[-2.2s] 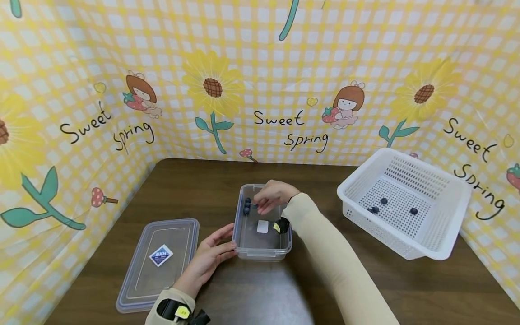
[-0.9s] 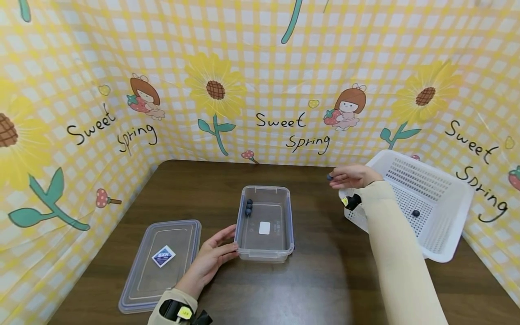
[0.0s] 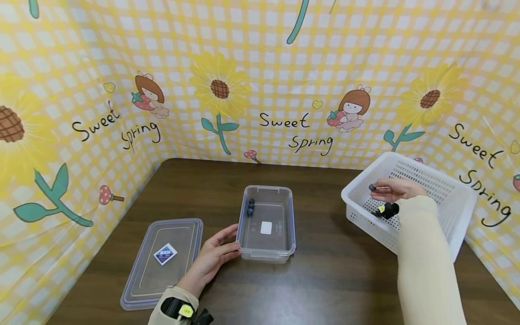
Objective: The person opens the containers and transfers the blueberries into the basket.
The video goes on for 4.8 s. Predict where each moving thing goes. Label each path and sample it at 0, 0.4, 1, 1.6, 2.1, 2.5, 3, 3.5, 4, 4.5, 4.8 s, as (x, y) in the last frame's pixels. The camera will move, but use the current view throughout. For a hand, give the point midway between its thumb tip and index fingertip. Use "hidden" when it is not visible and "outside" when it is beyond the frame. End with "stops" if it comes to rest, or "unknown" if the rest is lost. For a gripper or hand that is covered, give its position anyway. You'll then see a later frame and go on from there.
right hand: (362, 185) (365, 188) (354, 172) (305, 174) (269, 185) (252, 196) (246, 204) (244, 207) (245, 209) stops

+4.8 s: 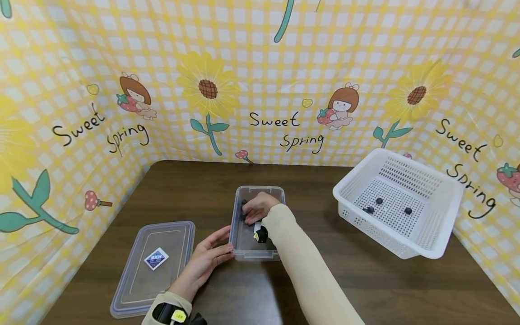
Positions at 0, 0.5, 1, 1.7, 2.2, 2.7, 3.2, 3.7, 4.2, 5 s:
blueberry: (244, 217) (250, 205) (267, 193) (308, 174) (345, 173) (367, 187) (354, 202) stops
right hand: (236, 213) (243, 202) (260, 191) (299, 172) (335, 171) (357, 185) (351, 179) (316, 167) (275, 180) (241, 198)

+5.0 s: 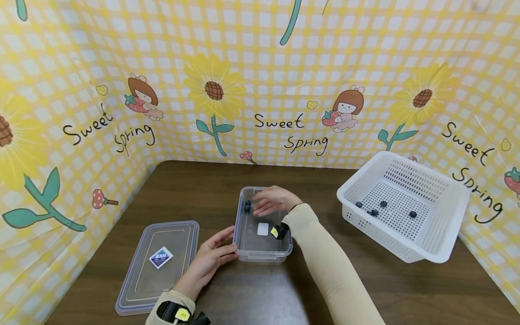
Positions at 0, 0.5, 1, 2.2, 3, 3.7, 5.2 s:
blueberry: (247, 209) (247, 209) (247, 210) (250, 204) (276, 189) (325, 171) hidden
right hand: (245, 199) (242, 205) (239, 207) (241, 202) (267, 186) (316, 169) (351, 172)

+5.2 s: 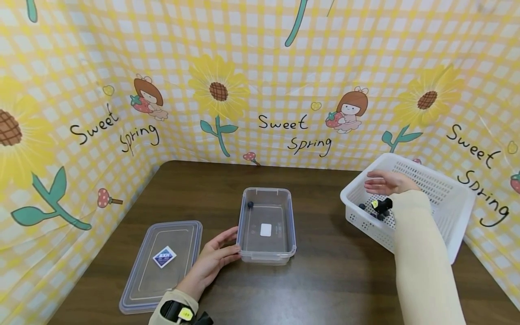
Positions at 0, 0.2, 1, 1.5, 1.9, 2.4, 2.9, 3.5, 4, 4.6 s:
blueberry: (250, 205) (250, 205) (250, 205) (250, 205) (250, 205) (250, 205) (250, 205) (249, 211) (253, 205) (279, 187)
right hand: (355, 173) (347, 167) (284, 175) (258, 188) (249, 195) (245, 200) (241, 202) (239, 212) (244, 204) (269, 186)

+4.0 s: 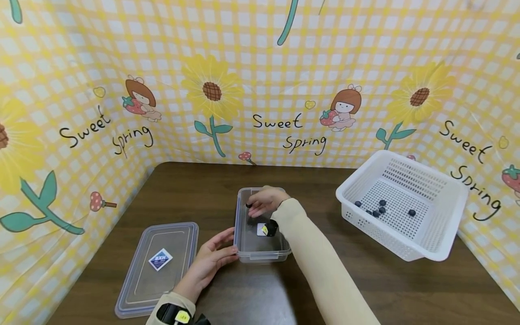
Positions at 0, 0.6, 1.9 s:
blueberry: (249, 205) (274, 187) (365, 178)
right hand: (240, 204) (264, 186) (354, 175)

